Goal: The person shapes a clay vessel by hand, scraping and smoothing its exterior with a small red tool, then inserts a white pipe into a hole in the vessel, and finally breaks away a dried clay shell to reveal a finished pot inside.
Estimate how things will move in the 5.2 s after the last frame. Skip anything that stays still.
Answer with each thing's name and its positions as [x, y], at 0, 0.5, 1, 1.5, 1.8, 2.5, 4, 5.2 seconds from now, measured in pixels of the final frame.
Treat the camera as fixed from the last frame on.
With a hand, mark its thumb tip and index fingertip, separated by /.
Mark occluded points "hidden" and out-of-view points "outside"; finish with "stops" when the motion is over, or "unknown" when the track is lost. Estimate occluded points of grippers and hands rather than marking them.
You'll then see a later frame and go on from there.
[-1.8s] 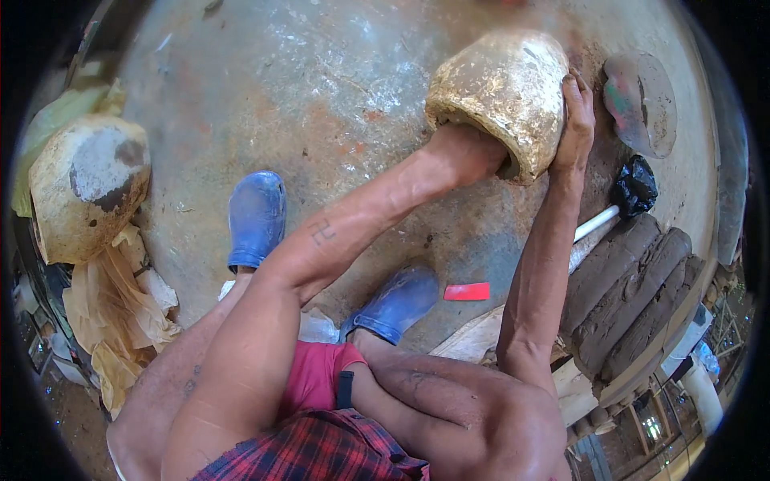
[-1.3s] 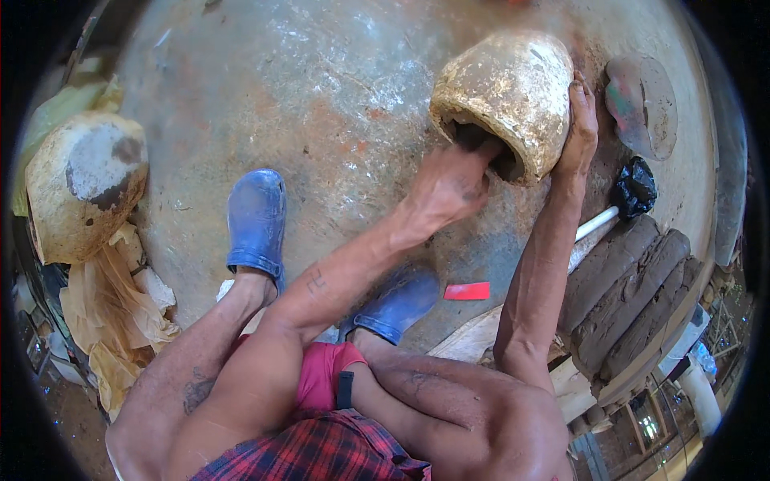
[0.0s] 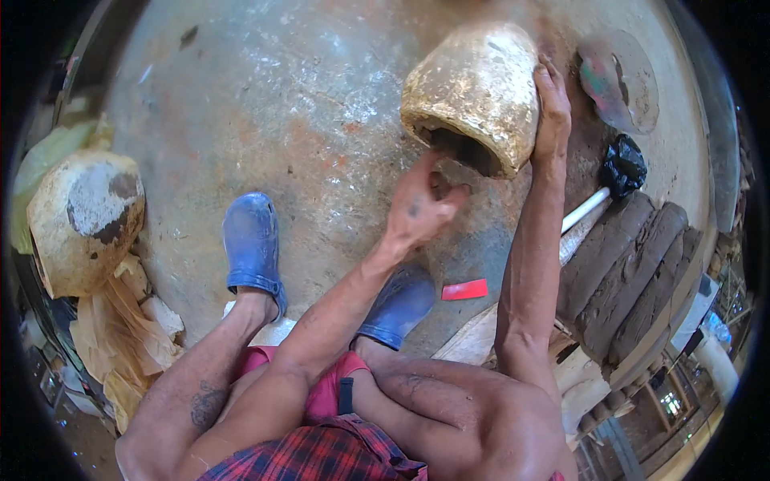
mottled cream pot mold: [472, 96] [490, 101] stops
piece of wet brown clay: [440, 186] [457, 219] [505, 352] [512, 333] [495, 360] hidden hidden [504, 389]
left hand: [463, 195]/[453, 164] [481, 186]/[488, 195] [523, 302]/[513, 278] [521, 286]/[515, 260] [510, 290]/[504, 263] [501, 289]/[500, 268] [499, 285]/[501, 262] [510, 326]/[513, 297]
right hand: [540, 66]/[538, 54] [566, 124]/[571, 114] [512, 350]/[519, 344] [497, 338]/[503, 333] [492, 360]/[497, 363] [494, 368]/[497, 394] [478, 352]/[474, 377] [509, 391]/[500, 399]

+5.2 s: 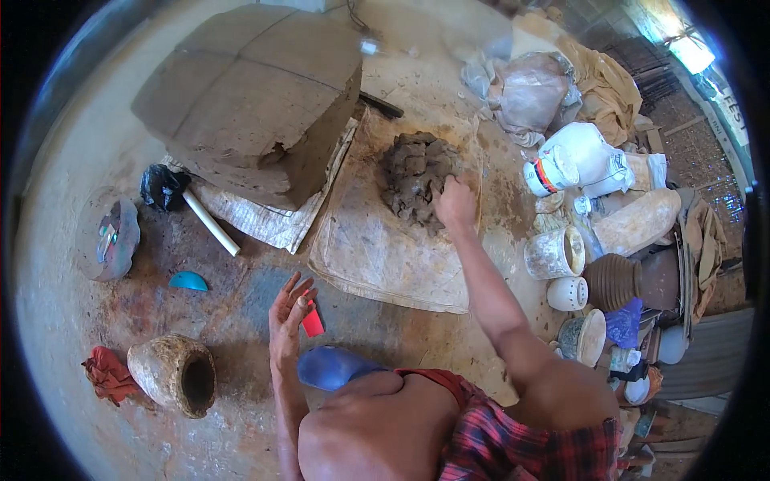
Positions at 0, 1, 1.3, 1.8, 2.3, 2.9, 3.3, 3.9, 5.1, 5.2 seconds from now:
piece of wet brown clay: [436, 192] [439, 247] [314, 284] [302, 299] [292, 286] [270, 325] [324, 274] [369, 251] [355, 252] [360, 261]
left hand: [304, 296]/[297, 273] [333, 291]/[328, 266] [273, 267]/[302, 253] [290, 280]/[304, 267] [238, 275]/[259, 251] [231, 314]/[266, 297] [294, 284]/[286, 271] [258, 299]/[252, 283] [242, 404]/[231, 371] [229, 415]/[215, 382]
right hand: [435, 186]/[452, 190] [423, 223]/[438, 230] [342, 266]/[341, 258] [285, 295]/[275, 212] [288, 284]/[282, 275] [262, 343]/[236, 258] [314, 263]/[314, 250] [343, 248]/[349, 207] [329, 234]/[343, 191] [331, 243]/[340, 191]

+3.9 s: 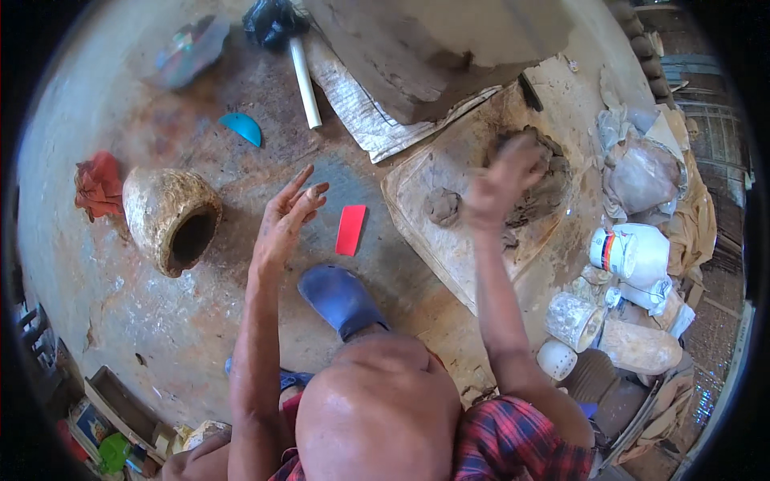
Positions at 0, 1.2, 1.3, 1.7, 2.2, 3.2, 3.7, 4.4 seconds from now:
left hand: [315, 188]/[313, 167] [231, 289]/[236, 247] [209, 295]/[212, 250] [173, 314]/[172, 278] [187, 334]/[181, 291] [189, 341]/[179, 299] [188, 334]/[183, 298] [188, 334]/[183, 297]
right hand: [420, 189]/[449, 155] [419, 167]/[455, 138] [419, 178]/[456, 136] [384, 196]/[410, 137] [414, 185]/[443, 137] [441, 143]/[467, 121] [415, 160]/[446, 136] [408, 187]/[438, 144]

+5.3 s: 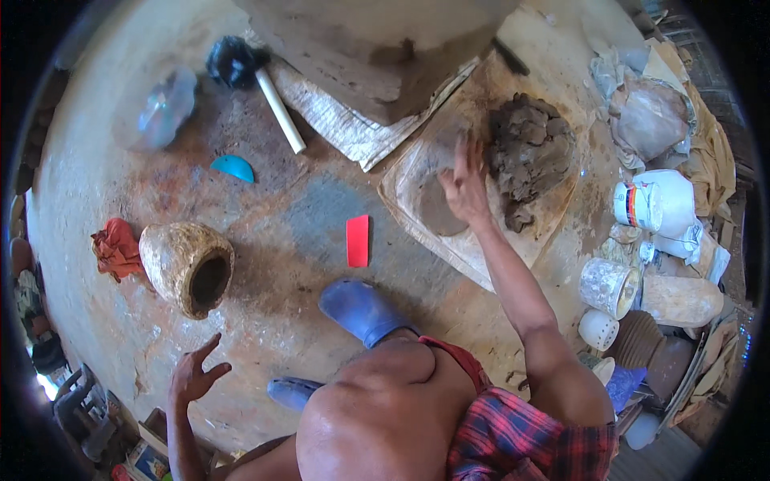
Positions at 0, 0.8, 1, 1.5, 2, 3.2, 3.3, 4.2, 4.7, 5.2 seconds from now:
piece of wet brown clay: [442, 204] [455, 206] [445, 206] [450, 213] [299, 231] [221, 278] [220, 278] [220, 274] [214, 273] [212, 269]
left hand: [232, 370]/[218, 332] [238, 362]/[227, 329] [234, 367]/[222, 334] [332, 297]/[328, 259] [240, 255]/[293, 205] [226, 302]/[214, 312] [226, 301]/[209, 312] [224, 299]/[184, 290] [220, 294]/[180, 286] [215, 285]/[176, 272]
right hand: [430, 173]/[454, 133] [442, 172]/[459, 149] [444, 181]/[455, 161] [474, 202]/[476, 184] [326, 275]/[315, 252] [236, 266]/[227, 242] [235, 265]/[226, 240] [234, 255]/[214, 224] [230, 253]/[209, 221] [224, 251]/[195, 225]

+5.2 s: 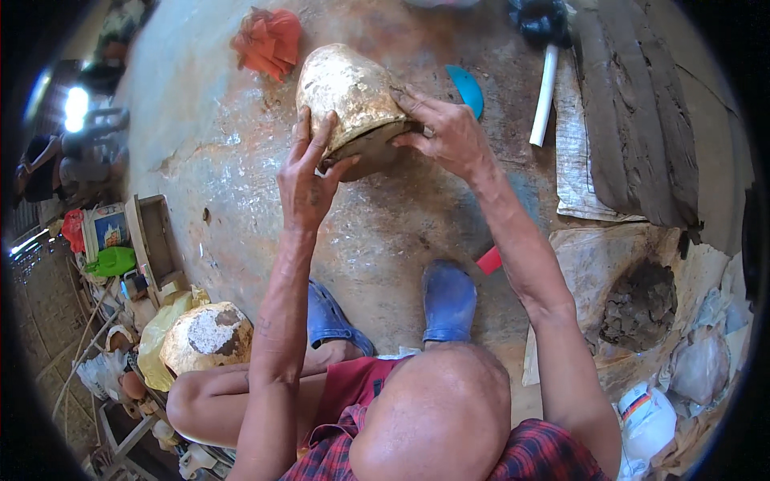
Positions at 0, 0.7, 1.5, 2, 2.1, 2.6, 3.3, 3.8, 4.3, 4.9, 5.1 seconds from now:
piece of wet brown clay: [373, 147] [365, 147] [354, 154] [368, 156] [365, 160] [365, 155] [365, 152] [363, 152] [362, 148] [372, 140] [372, 141]
left hand: [356, 161]/[332, 113] [360, 155]/[337, 110] [368, 162]/[336, 111] [353, 183]/[291, 140] [349, 182]/[288, 143] [359, 181]/[285, 144] [364, 176]/[286, 142] [366, 173]/[287, 141] [367, 183]/[289, 142] [354, 171]/[309, 121] [354, 170]/[308, 120]
right hand: [398, 143]/[396, 94] [384, 150]/[396, 104] [363, 153]/[388, 97] [396, 154]/[413, 105] [395, 152]/[413, 103] [397, 157]/[411, 104] [384, 166]/[411, 98] [376, 168]/[415, 99] [369, 172]/[420, 101] [396, 135]/[406, 96] [397, 134]/[405, 100]

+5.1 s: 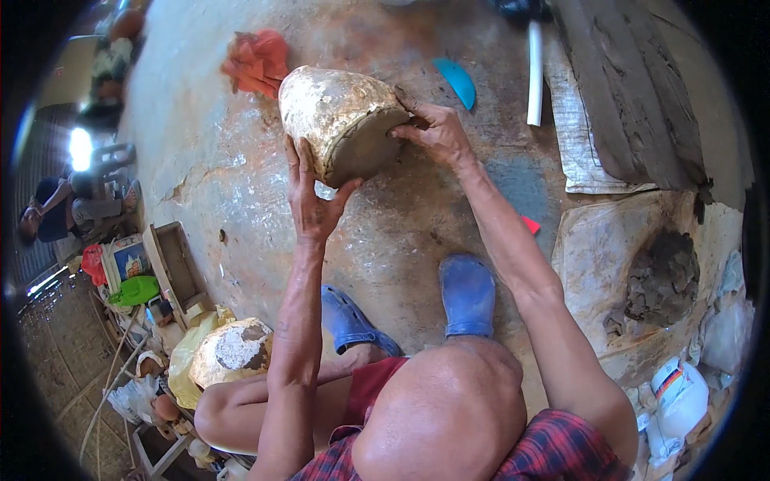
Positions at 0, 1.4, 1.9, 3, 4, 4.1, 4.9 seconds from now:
mottled cream pot mold: [339, 118] [337, 113] [331, 114] [344, 110] [346, 108] [352, 104] [331, 119]
piece of wet brown clay: [367, 146] [368, 142] [367, 143] [367, 142] [376, 131] [381, 128] [385, 130]
small clay trimming: hidden hidden hidden hidden [406, 150] [413, 155] [429, 155]
left hand: [354, 177]/[301, 136] [353, 159]/[306, 133] [364, 168]/[303, 137] [349, 103]/[336, 67] [344, 85]/[335, 71] [349, 83]/[339, 69] [372, 88]/[343, 75]
right hand: [390, 135]/[393, 101] [380, 117]/[394, 86] [393, 122]/[394, 103] [401, 129]/[406, 97] [403, 157]/[413, 144] [407, 161]/[415, 150] [410, 157]/[416, 140]

